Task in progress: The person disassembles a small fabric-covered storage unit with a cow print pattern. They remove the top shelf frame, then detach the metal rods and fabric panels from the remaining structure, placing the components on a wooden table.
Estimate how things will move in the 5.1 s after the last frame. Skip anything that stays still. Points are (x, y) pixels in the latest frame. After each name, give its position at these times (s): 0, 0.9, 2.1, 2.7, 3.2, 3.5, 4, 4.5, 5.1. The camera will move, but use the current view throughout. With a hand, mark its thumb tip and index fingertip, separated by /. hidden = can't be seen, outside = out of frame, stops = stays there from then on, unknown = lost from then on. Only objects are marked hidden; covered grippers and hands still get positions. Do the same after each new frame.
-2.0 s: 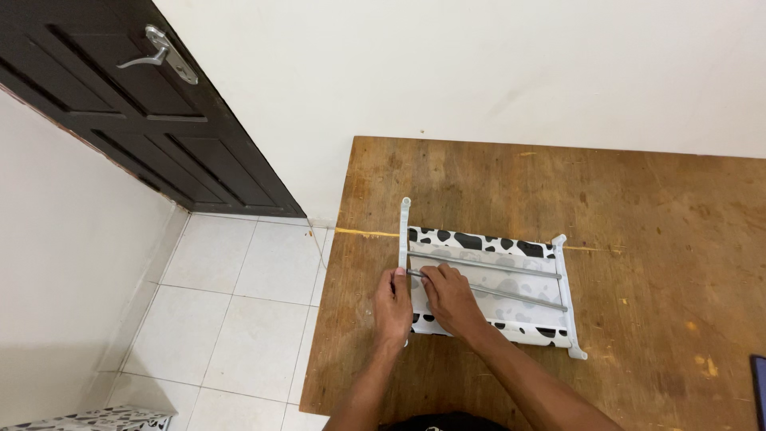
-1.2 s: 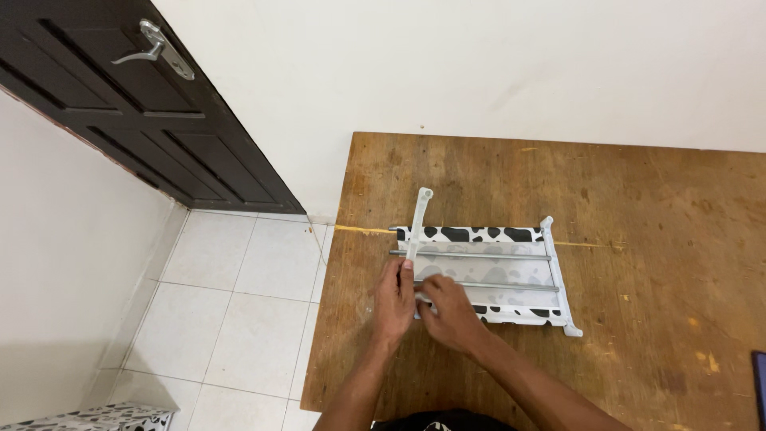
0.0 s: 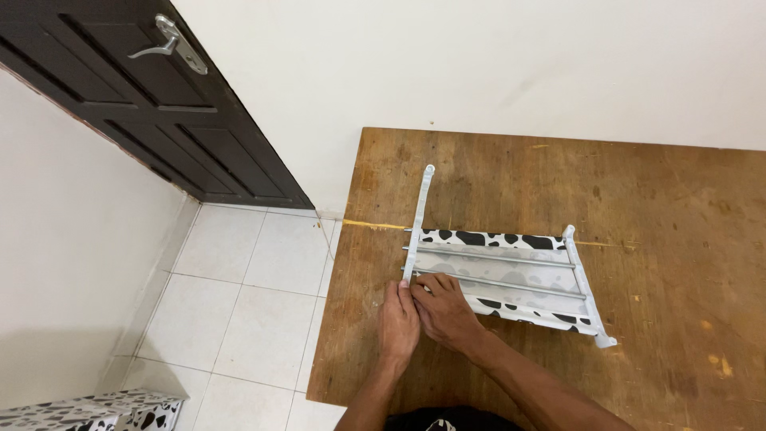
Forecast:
white plastic side bracket: (418, 230) (416, 238) (377, 232) (392, 247) (372, 225) (377, 198) (378, 187) stops
white plastic side bracket: (584, 286) (585, 299) (590, 297) (591, 283) (591, 283) (591, 283) (587, 295) (587, 300) (562, 305)
cow print fabric panel: (500, 279) (502, 289) (502, 290) (502, 289) (502, 289) (502, 289) (492, 306) (495, 311) (468, 305)
pair of metal rods: (494, 271) (497, 281) (498, 282) (498, 286) (498, 286) (498, 286) (493, 304) (494, 309) (477, 301)
left hand: (404, 281)/(407, 292) (403, 284)/(407, 291) (377, 268)/(380, 280) (383, 279)/(377, 288) (377, 264)/(371, 271) (381, 244)/(370, 238) (385, 238)/(376, 229) (386, 248)/(373, 227) (412, 265)/(392, 241)
right hand: (416, 302)/(410, 289) (420, 307)/(411, 291) (418, 328)/(418, 320) (430, 348)/(428, 342) (434, 349)/(432, 328) (464, 329)/(467, 307) (548, 318)/(558, 302) (587, 315)/(608, 303) (562, 315)/(570, 319)

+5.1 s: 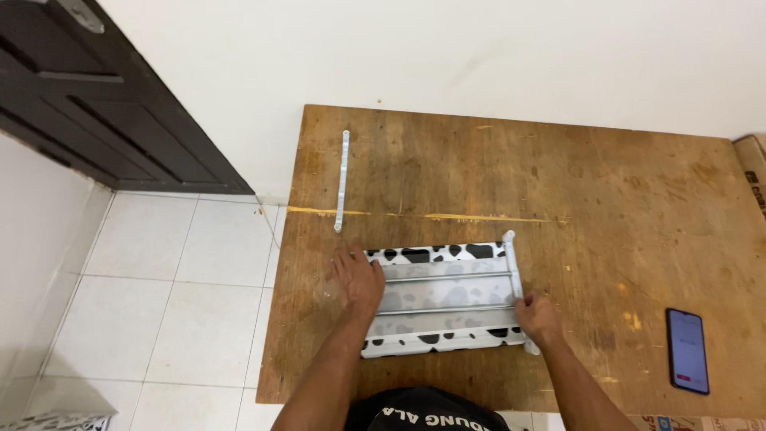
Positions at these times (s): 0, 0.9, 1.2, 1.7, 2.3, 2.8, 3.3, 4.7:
white plastic side bracket: (518, 291) (497, 289) (503, 291) (505, 276) (504, 261) (507, 256) (506, 255) (513, 286)
cow print fabric panel: (439, 298) (421, 294) (424, 293) (433, 280) stops
pair of metal rods: (439, 293) (411, 295) (411, 293) (414, 280) (409, 270) (411, 265) (412, 261) (423, 292)
left hand: (376, 262)/(354, 239) (388, 290)/(402, 276) (407, 285)/(407, 277) (419, 272)/(410, 277) (416, 261)/(404, 267) (418, 258)/(405, 261) (421, 256)/(407, 257) (415, 297)/(410, 289)
right hand: (516, 301)/(523, 304) (496, 274)/(491, 275) (497, 260)/(492, 263) (501, 246)/(496, 248) (499, 233)/(495, 235) (502, 226)/(497, 228) (503, 227)/(499, 229) (511, 256)/(496, 257)

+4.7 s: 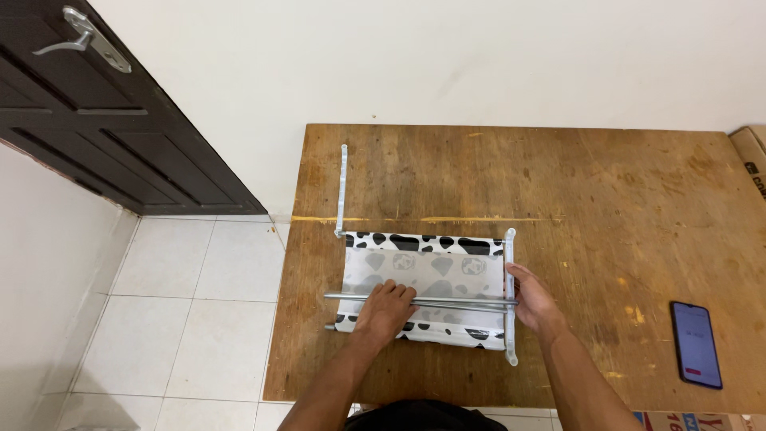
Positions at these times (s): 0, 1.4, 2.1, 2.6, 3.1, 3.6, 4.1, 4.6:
white plastic side bracket: (510, 296) (502, 282) (507, 282) (510, 285) (515, 284) (506, 303) (493, 299) (475, 271)
cow print fabric panel: (423, 289) (423, 289) (423, 289) (423, 289) (424, 290) (420, 305) (403, 298) (403, 298)
pair of metal rods: (419, 302) (408, 302) (412, 302) (413, 302) (399, 303) (386, 271) (401, 254) (401, 237)
left hand: (415, 307)/(409, 299) (420, 308)/(404, 303) (420, 312)/(402, 309) (423, 306)/(406, 300) (409, 307)/(393, 311) (394, 274)/(384, 280) (405, 237)/(410, 248) (406, 221)/(416, 231)
right hand: (510, 265)/(496, 267) (505, 262)/(487, 277) (516, 263)/(492, 278) (516, 263)/(498, 285) (522, 266)/(507, 286) (502, 288)/(501, 305) (489, 296)/(504, 289) (414, 279)/(406, 289)

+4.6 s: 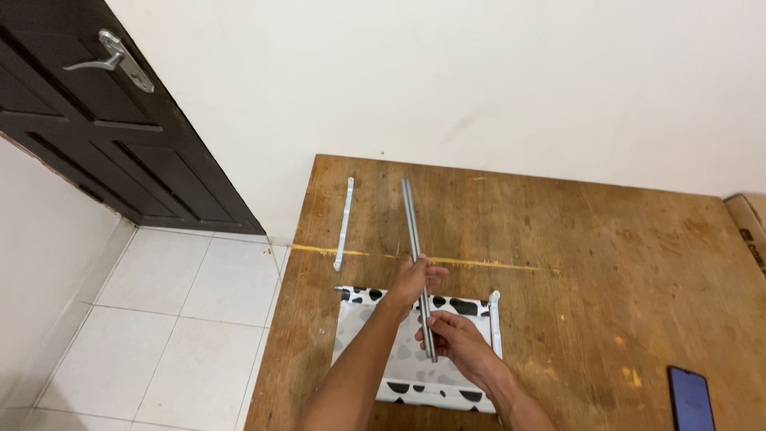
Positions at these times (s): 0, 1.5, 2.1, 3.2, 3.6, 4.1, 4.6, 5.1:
white plastic side bracket: (497, 340) (497, 340) (497, 340) (497, 340) (513, 326) (520, 329) (509, 345) (509, 356)
cow print fabric panel: (413, 347) (413, 347) (413, 347) (413, 347) (425, 330) (420, 332) (400, 337) (406, 342)
pair of metal rods: (419, 271) (428, 207) (427, 208) (430, 215) stops
left hand: (422, 255)/(431, 265) (403, 361)/(396, 338) (400, 361)/(393, 335) (395, 358)/(388, 331) (434, 366)/(427, 337) (453, 303)/(450, 278) (476, 295)/(471, 292) (468, 301)/(460, 287)
right hand: (429, 314)/(420, 323) (429, 256)/(438, 257) (428, 264)/(439, 253) (509, 310)/(510, 309) (500, 357)/(511, 355) (501, 357)/(508, 354) (488, 306)/(492, 292) (492, 287)/(491, 281)

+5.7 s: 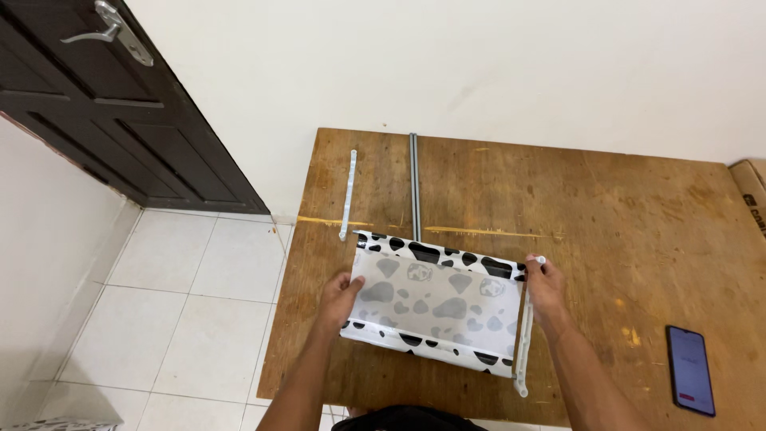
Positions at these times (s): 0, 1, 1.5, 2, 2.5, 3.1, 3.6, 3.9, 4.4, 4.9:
white plastic side bracket: (527, 324) (590, 334) (633, 332) (641, 330) (720, 328) (640, 303) (516, 294) (494, 291) (496, 283) (513, 275)
cow print fabric panel: (433, 302) (381, 319) (371, 311) (368, 308) (366, 308) (360, 319) stops
pair of metal rods: hidden (517, 328) (537, 323) (542, 322) (593, 309) (527, 291) (406, 300) (379, 300) (380, 295) (396, 299)
left hand: (363, 277)/(365, 281) (310, 307)/(307, 312) (299, 304)/(294, 308) (375, 334)/(349, 303) (374, 335)/(348, 303) (379, 252)/(371, 241) (471, 244)/(464, 228) (460, 242)/(465, 228) (478, 231)/(458, 235) (492, 309)/(469, 305)
right hand: (528, 255)/(522, 259) (576, 266)/(569, 269) (619, 260)/(614, 266) (620, 255)/(615, 261) (700, 245)/(696, 253) (625, 227)/(621, 234) (496, 222)/(490, 224) (478, 221)/(468, 224) (480, 218)/(473, 217) (514, 203)/(507, 211)

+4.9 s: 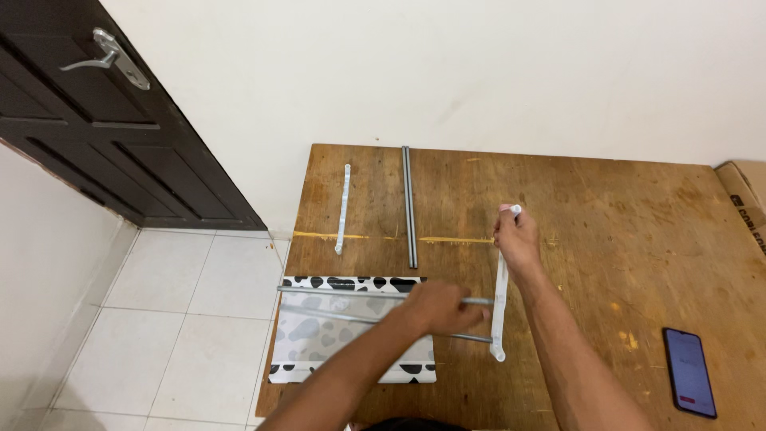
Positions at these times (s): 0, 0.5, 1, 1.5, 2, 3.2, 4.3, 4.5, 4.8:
white plastic side bracket: (502, 284) (480, 253) (455, 209) (465, 197) (400, 221) (373, 200) (373, 224) stops
pair of metal rods: (409, 207) (409, 207) (409, 207) (409, 207) (409, 207) (409, 207) (433, 206) stops
pair of metal rods: (389, 309) (377, 291) (360, 281) (330, 303) (365, 277) (367, 292) (461, 230) (457, 225) (453, 220)
left hand: (485, 315)/(462, 312) (463, 316)/(452, 307) (453, 275)/(444, 270) (438, 260)/(414, 280) (390, 239)/(387, 248) (354, 207)/(357, 214) (448, 255)/(435, 250) (453, 272)/(437, 260) (457, 287)/(434, 258)
right hand: (502, 207)/(496, 216) (484, 207)/(475, 212) (457, 225)/(446, 232) (463, 216)/(448, 220) (398, 234)/(403, 245) (375, 232)/(374, 237) (457, 241)/(457, 252) (454, 234)/(457, 245) (448, 230)/(457, 239)

